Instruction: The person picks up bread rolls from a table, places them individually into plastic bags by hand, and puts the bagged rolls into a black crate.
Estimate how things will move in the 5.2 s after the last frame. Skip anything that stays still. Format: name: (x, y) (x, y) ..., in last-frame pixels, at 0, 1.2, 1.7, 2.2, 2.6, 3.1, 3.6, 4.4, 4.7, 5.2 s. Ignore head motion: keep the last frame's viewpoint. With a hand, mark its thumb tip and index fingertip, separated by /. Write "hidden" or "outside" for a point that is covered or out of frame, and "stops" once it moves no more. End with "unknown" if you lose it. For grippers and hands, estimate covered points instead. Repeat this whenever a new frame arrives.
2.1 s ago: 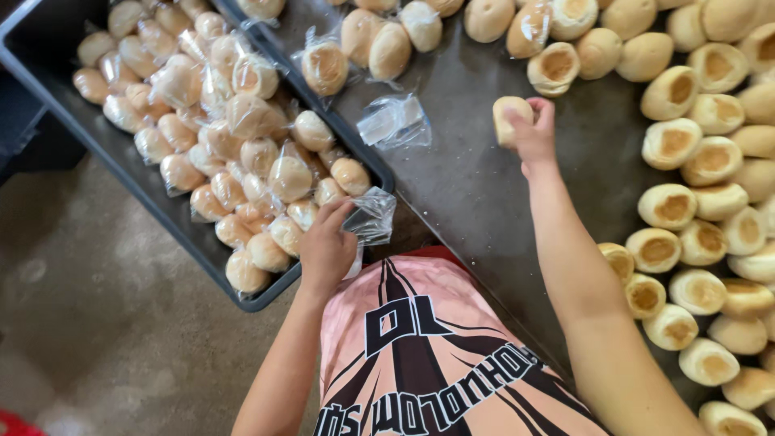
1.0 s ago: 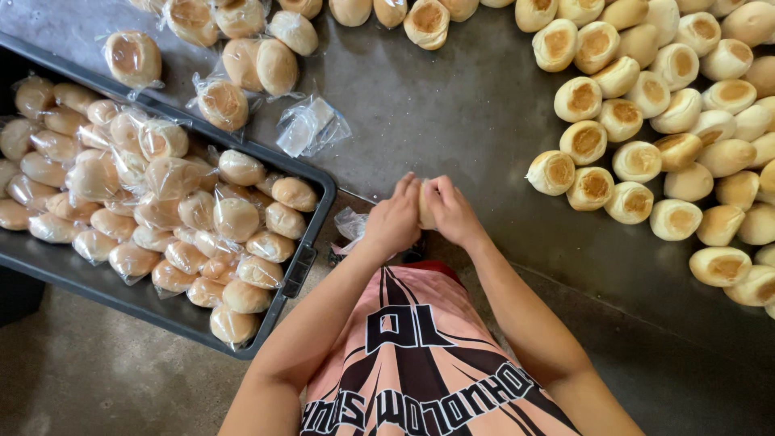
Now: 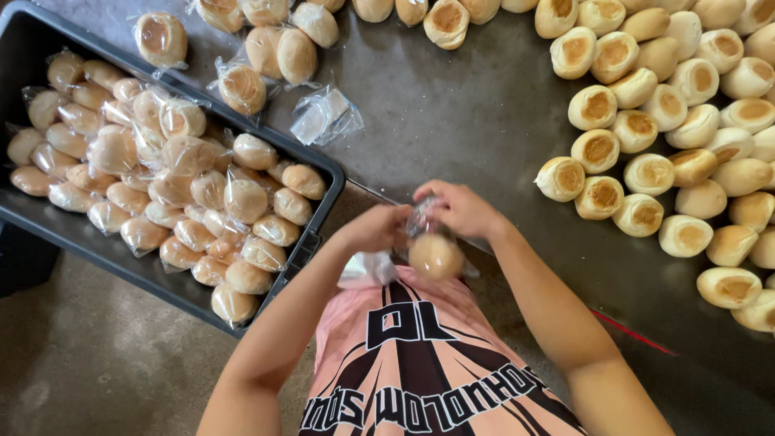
bread roll: (435, 256) (422, 258) (405, 260) (390, 263) (175, 146) (88, 95) stops
bread roll: (446, 22) (446, 22) (446, 22) (446, 22) (446, 22) (446, 22) (446, 22) (446, 22) (446, 22) (462, 86)
clear plastic bag: (432, 245) (421, 252) (409, 218) (388, 258) (175, 146) (88, 95) stops
clear plastic bag: hidden hidden hidden hidden hidden (343, 238) (411, 234) (403, 170) (384, 187) (366, 186)
bundle of clear plastic bags: (367, 268) (366, 275) (313, 250) (280, 274) (250, 295) (310, 274) (360, 274) (388, 189) (385, 211) (371, 220)
left hand: (413, 241)/(417, 219) (397, 221)/(397, 216) (382, 239)/(383, 226) (320, 254)/(315, 256) (227, 254)/(237, 256) (325, 242)/(329, 231) (382, 249)/(381, 246) (377, 173)/(373, 181) (371, 207)/(372, 185) (347, 204)/(346, 180)
right hand: (428, 211)/(420, 201) (419, 225)/(421, 226) (394, 214)/(387, 217) (338, 240)/(339, 245) (237, 285)/(234, 262) (366, 220)/(368, 226) (423, 214)/(428, 212) (418, 182)/(412, 173) (405, 163)/(399, 154) (455, 108)/(459, 67)

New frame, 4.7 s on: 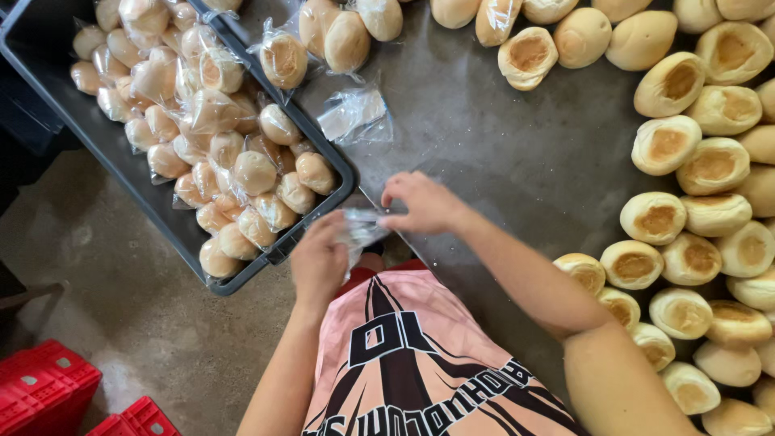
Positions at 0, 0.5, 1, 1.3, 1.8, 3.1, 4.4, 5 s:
bread roll: (528, 57) (505, 134) (442, 261) (439, 253) (440, 221) (471, 203) hidden (412, 289)
clear plastic bag: (362, 225) (349, 211) (442, 212) (445, 198) (458, 178) (480, 192) (431, 236) (421, 279)
bundle of clear plastic bags: (351, 252) (332, 258) (345, 245) (352, 238) (345, 232) (376, 291) (312, 244) (307, 320)
left hand: (340, 242)/(349, 221) (314, 234)/(321, 209) (407, 258)/(429, 229) (417, 265)/(439, 228) (408, 242)/(427, 205) (394, 262)/(417, 252) (392, 262)/(404, 242) (338, 275)/(327, 273)
right hand: (397, 206)/(394, 194) (484, 158)/(507, 116) (467, 247)/(443, 240) (454, 224)/(450, 231) (428, 233)/(441, 231) (443, 255)/(435, 247) (407, 246)/(407, 248) (351, 257)/(350, 267)

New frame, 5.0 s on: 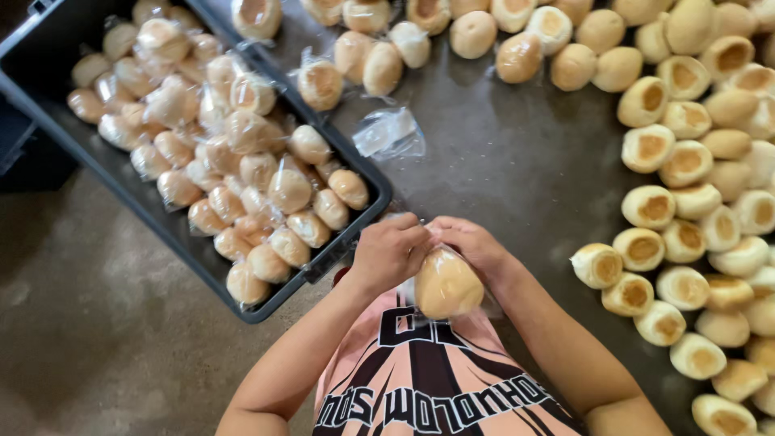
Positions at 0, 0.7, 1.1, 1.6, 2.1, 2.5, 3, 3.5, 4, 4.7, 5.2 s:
bread roll: (447, 283) (331, 16) (293, 24) stops
bread roll: (429, 11) (429, 11) (429, 11) (429, 11) (429, 11) (429, 11) (429, 11) (396, 1) (474, 118) (472, 145) (470, 169)
clear plastic bag: (447, 277) (331, 16) (293, 24) stops
clear plastic bag: hidden (421, 254) (497, 244) (481, 239) (439, 213) (411, 166) (380, 155) (313, 190) (397, 208) (453, 192) (470, 162)
bundle of clear plastic bags: (407, 288) (418, 273) (417, 275) (442, 263) (424, 249) (402, 228) (378, 205) (324, 232) (337, 252) (395, 220) (411, 216)
left hand: (435, 242)/(423, 242) (431, 227)/(424, 213) (454, 251)/(456, 247) (463, 233)/(440, 242) (440, 231)/(414, 232) (407, 202)/(388, 204) (367, 182)/(379, 168) (298, 215)/(292, 190) (384, 221)/(392, 193) (463, 228)/(476, 189) (463, 228)/(481, 184)
right hand: (435, 230)/(432, 241) (428, 237)/(422, 234) (521, 234)/(516, 230) (503, 233)/(513, 219) (448, 220)/(437, 217) (406, 191)/(400, 190) (407, 154)/(387, 137) (380, 19)/outside (501, 85)/(467, 91) (493, 191)/(491, 202) (478, 202)/(486, 180)

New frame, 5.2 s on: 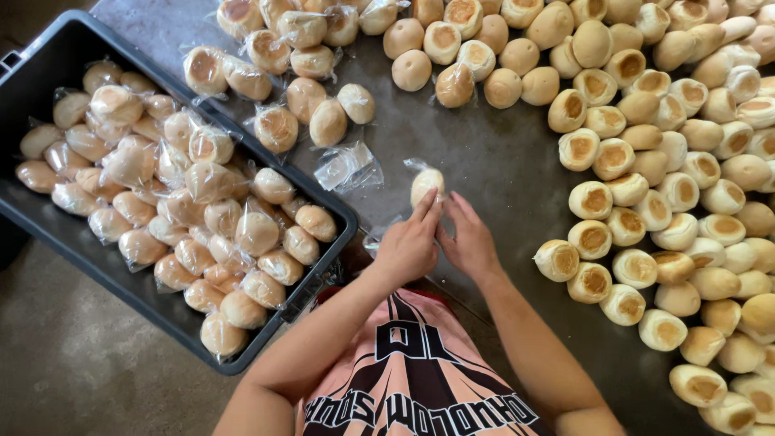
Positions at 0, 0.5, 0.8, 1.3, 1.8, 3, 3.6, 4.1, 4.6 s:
bread roll: (426, 189) (440, 291) (416, 182) (429, 200) (415, 284) (308, 208) (262, 189) stops
clear plastic bag: (424, 182) (437, 280) (416, 187) (426, 195) (415, 281) (308, 208) (262, 189) stops
clear plastic bag: hidden hidden hidden hidden hidden hidden (416, 238) (440, 247) (407, 213)
bundle of clear plastic bags: (379, 239) (375, 292) (396, 283) (385, 278) (370, 302) (344, 300) (376, 291) (400, 280) (398, 236)
left hand: (429, 243)/(437, 201) (405, 277)/(417, 240) (412, 238)/(413, 239) (404, 232)/(415, 233) (413, 255)/(419, 246) (348, 249)/(346, 242) (396, 255)/(397, 252) (419, 246)/(413, 258) (391, 217)/(388, 217)
right hand: (437, 217)/(441, 197) (429, 243)/(436, 240) (433, 215)/(426, 215) (446, 229)/(441, 230) (419, 260)/(418, 260) (367, 225)/(362, 222) (439, 228)/(433, 228) (464, 225)/(475, 204) (421, 227)/(422, 214)

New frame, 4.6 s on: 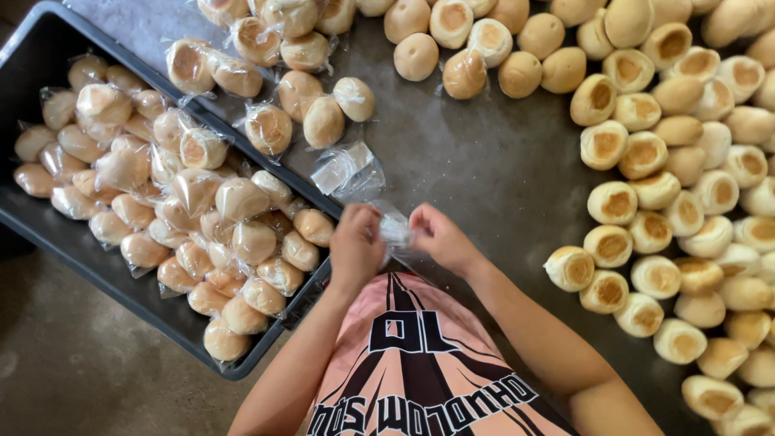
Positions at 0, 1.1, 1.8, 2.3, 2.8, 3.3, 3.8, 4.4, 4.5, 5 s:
small dimpled bread roll: (415, 56) (428, 210) (421, 231) (422, 227) (420, 227) (418, 229) stops
dimpled bread roll: (407, 19) (462, 183) (463, 193) stops
clear plastic bag: (394, 229) (389, 252) (383, 276) stops
bundle of clear plastic bags: (383, 254) (319, 282) (307, 308) stops
left hand: (376, 233)/(372, 234) (367, 268)/(377, 245) (359, 289)/(371, 268) stops
right hand: (408, 243)/(409, 230) (423, 210)/(446, 197) (437, 223)/(440, 218) (437, 216)/(438, 214) (436, 214)/(437, 212) (432, 220)/(435, 217) (432, 218)/(433, 218) stops

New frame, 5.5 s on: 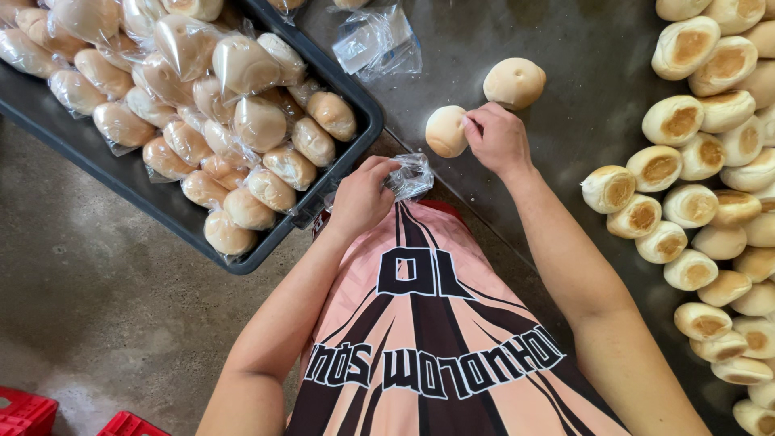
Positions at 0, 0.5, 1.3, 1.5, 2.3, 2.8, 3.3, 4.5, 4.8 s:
small dimpled bread roll: (447, 131) (449, 132) (444, 130) (445, 130) (445, 134) (445, 134) (445, 134) (584, 119) (553, 134)
clear plastic bag: (411, 176) (411, 175) (443, 173) (445, 172) (421, 121) (353, 105) (359, 109) (444, 157) (479, 153)
bundle of clear plastic bags: (327, 201) (327, 201) (363, 180) (366, 178) (351, 175) (340, 173) (343, 176) (357, 154) (389, 148)
left hand: (383, 189)/(397, 166) (384, 189)/(398, 166) (417, 182)/(433, 158) (420, 180)/(437, 156) (399, 138)/(404, 104) (322, 133)/(324, 97) (326, 135)/(328, 98) (415, 159)/(440, 134) (450, 155)/(476, 123)
right hand: (466, 121)/(466, 117) (468, 120)/(468, 117) (467, 119)/(468, 118) (465, 120)/(467, 120) (467, 151)/(464, 146) (427, 189)/(424, 191) (417, 191)/(412, 180) (659, 107)/(600, 80) (608, 131)/(562, 104)

